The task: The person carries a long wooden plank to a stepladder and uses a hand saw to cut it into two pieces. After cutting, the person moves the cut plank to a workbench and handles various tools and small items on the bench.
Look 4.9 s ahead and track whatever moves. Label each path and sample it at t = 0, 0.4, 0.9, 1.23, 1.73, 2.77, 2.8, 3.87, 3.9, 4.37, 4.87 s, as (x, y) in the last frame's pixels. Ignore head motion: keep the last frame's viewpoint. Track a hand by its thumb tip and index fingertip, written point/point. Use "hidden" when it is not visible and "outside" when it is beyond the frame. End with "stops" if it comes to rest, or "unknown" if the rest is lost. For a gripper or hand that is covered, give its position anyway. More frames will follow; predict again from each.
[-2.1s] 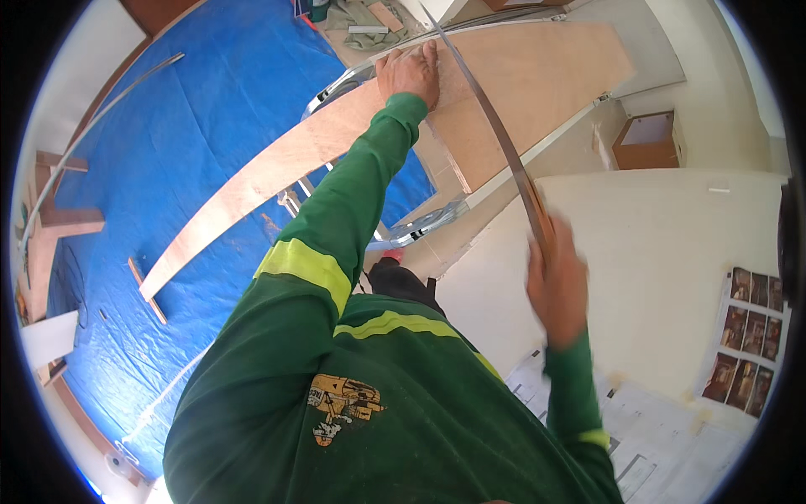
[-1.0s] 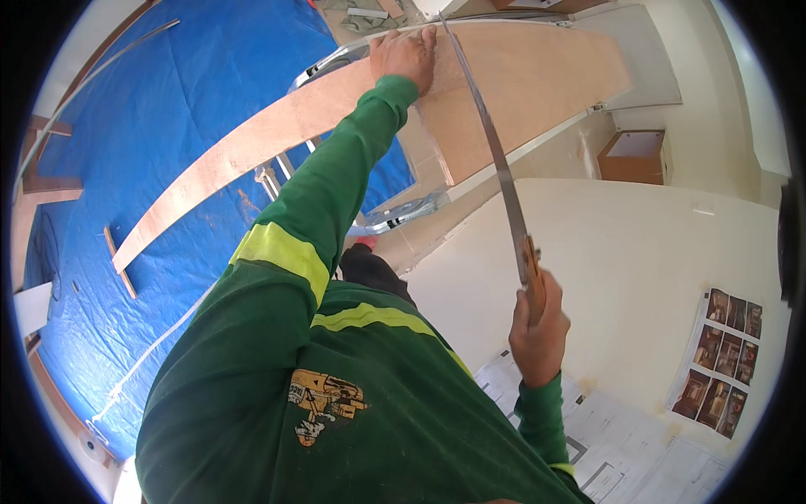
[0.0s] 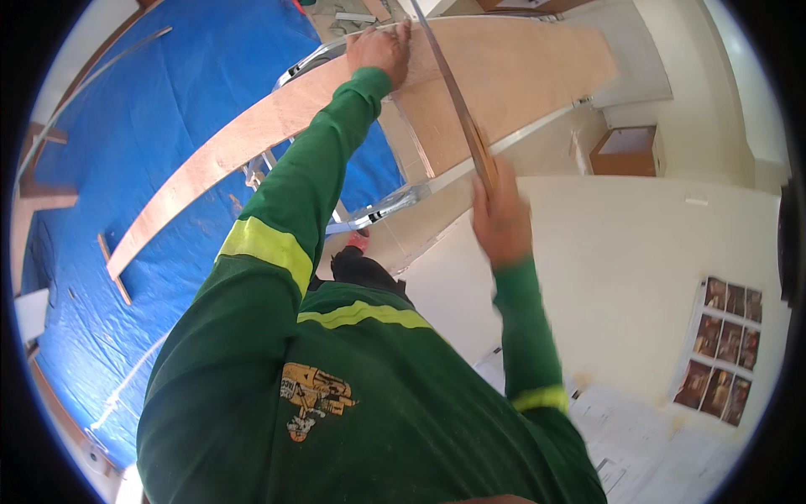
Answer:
hand saw with wooden handle: (455, 94) (450, 63) (457, 101) (467, 138) (444, 60) (479, 191) (482, 190) (449, 91) (456, 114) (418, 28) (441, 48)
long wooden plank with T crosspiece: (249, 134) (251, 128) (250, 135) (249, 135) (255, 126) (263, 129) (268, 125) (246, 131) (247, 131) (229, 131) (228, 140)
left hand: (410, 25)/(400, 42) (414, 23)/(403, 44) (415, 28)/(404, 42) (407, 25)/(395, 42) (413, 16)/(399, 19) (404, 31)/(392, 42) (404, 32)/(391, 43) (400, 26)/(388, 40) (399, 27)/(387, 41) (395, 25)/(385, 27) (406, 22)/(394, 33)
right hand: (477, 183)/(492, 156) (469, 138)/(484, 114) (479, 192)/(493, 169) (490, 242)/(505, 217) (457, 129)/(472, 105) (495, 282)/(510, 253) (493, 270)/(508, 239) (457, 194)/(476, 157) (461, 220)/(480, 184) (432, 117)/(448, 81) (449, 131)/(461, 109)

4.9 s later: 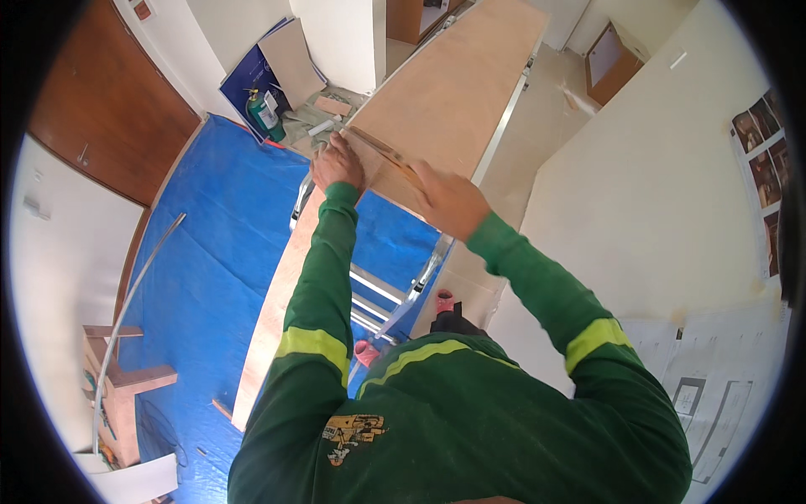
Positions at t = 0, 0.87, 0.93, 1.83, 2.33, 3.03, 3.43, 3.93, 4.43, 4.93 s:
hand saw with wooden handle: (368, 140) (407, 186) (420, 196) (371, 147) (417, 184) (373, 146) (436, 205) (413, 183) (372, 148) (366, 142)
right hand: (421, 192)/(418, 170) (438, 222)/(434, 191) (472, 258)/(471, 226) (423, 208)/(419, 174) (478, 266)/(472, 228) (434, 222)/(428, 188) (506, 293)/(502, 257) (474, 256)/(470, 222) (431, 209)/(425, 181) (425, 200)/(417, 167)

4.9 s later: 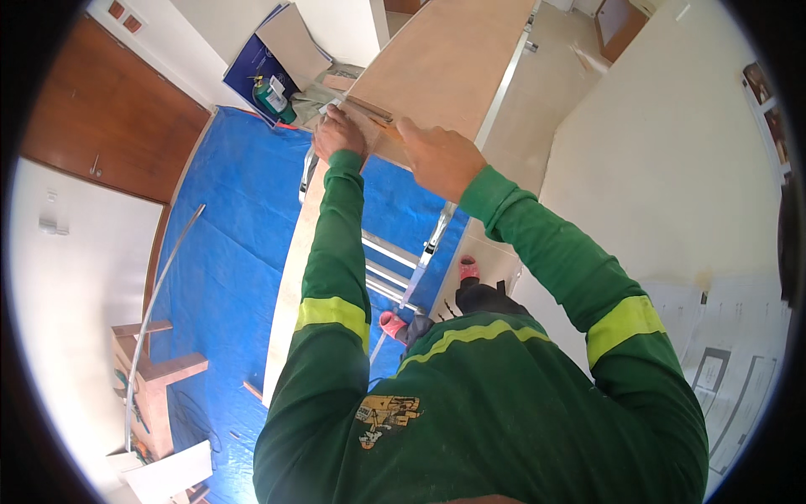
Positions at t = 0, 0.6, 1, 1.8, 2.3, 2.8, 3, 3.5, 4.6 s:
hand saw with wooden handle: (359, 110) (353, 106) (410, 154) (348, 141) (340, 141) (368, 159) (331, 139) (337, 137) (342, 136)
right hand: (424, 161)/(413, 129) (421, 157)/(414, 130) (501, 222)/(490, 188) (451, 169)/(443, 142) (435, 161)/(429, 137) (470, 190)/(460, 161) (425, 158)/(421, 133) (432, 160)/(427, 137) (443, 166)/(436, 138)

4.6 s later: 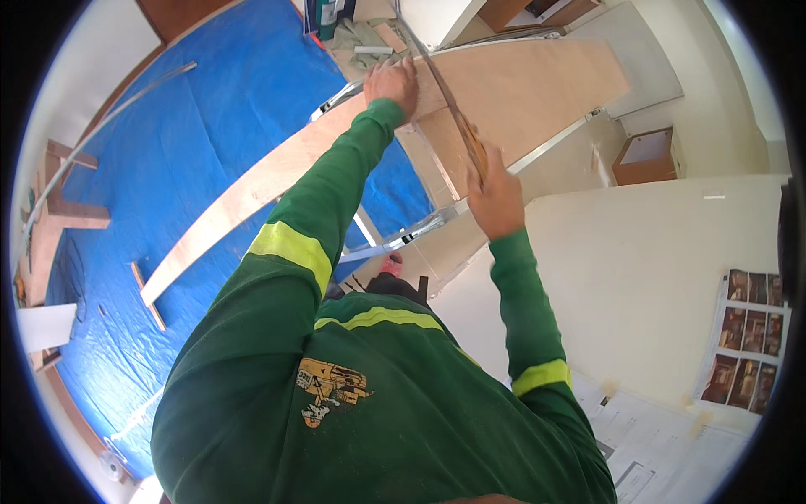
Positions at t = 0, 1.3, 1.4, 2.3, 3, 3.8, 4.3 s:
hand saw with wooden handle: (446, 94) (546, 121) (529, 122) (425, 212) hidden hidden hidden
long wooden plank with T crosspiece: (264, 176) (289, 169) (256, 197) (169, 277) (206, 243) (136, 283) (107, 339)
left hand: (412, 63)/(405, 76) (386, 105)/(367, 92) (334, 183)/(319, 176) (244, 386)/(252, 385) (277, 413)/(279, 418) (152, 310)/(152, 310) (114, 361)/(113, 344)
right hand: (474, 176)/(485, 151) (504, 165)/(516, 144) (504, 171)/(516, 151) (194, 255)/(180, 227) (228, 229)/(236, 201) (142, 260)/(157, 249) (85, 334)/(93, 319)

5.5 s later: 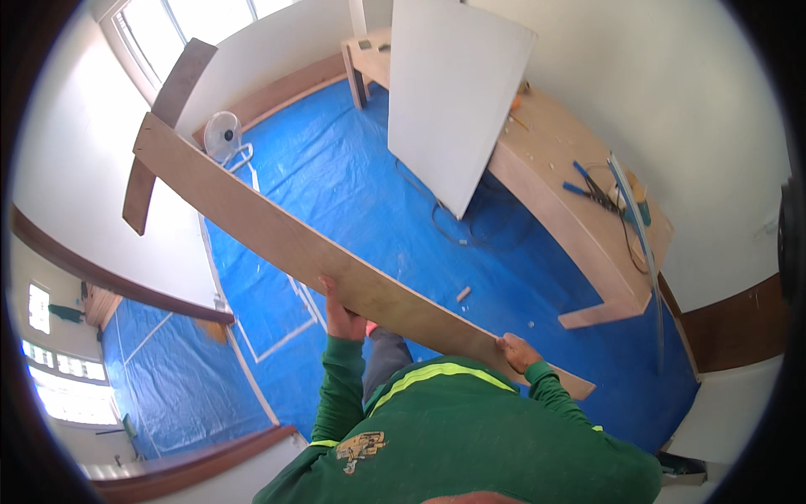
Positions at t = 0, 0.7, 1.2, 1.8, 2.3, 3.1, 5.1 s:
long wooden plank with T crosspiece: (371, 296) (340, 128) (423, 65) outside outside outside outside
left hand: (324, 280)/(345, 265) (359, 174)/(386, 186) (312, 164)/(319, 175) (291, 170)/(293, 180) (299, 105)/(302, 112) (325, 60)/(329, 50) (438, 11)/(441, 11)
right hand: (498, 339)/(507, 349) (386, 179)/(401, 191) (430, 100)/(434, 119) (431, 42)/(454, 63) outside outside outside

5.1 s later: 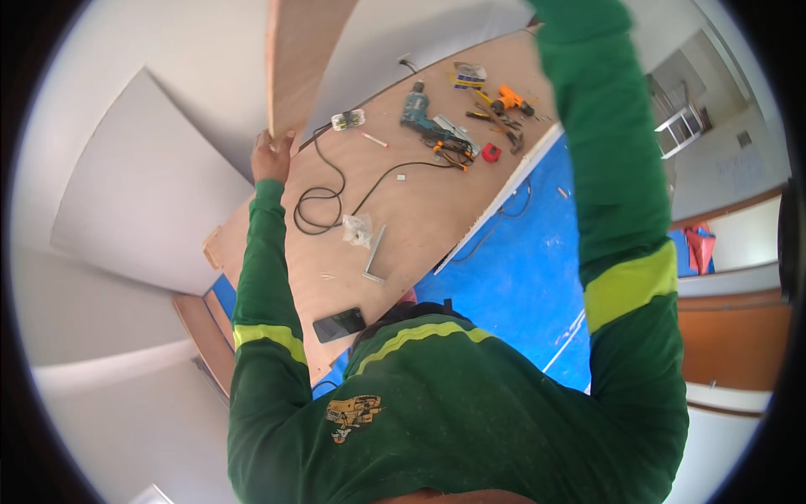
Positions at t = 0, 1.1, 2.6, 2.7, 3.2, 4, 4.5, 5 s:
long wooden plank with T crosspiece: (302, 50) (176, 67) (177, 225) stops
teal corded drill: (419, 117) hidden (417, 113) (418, 113) (363, 204) (277, 315) (303, 284) (303, 284)
left hand: (284, 132)/(271, 130) (260, 132)/(245, 132) (419, 126)/(391, 121) (419, 127)/(391, 122) (357, 217)/(326, 216) (269, 305)/(251, 347) (332, 215)/(305, 214) (438, 176)/(425, 166)

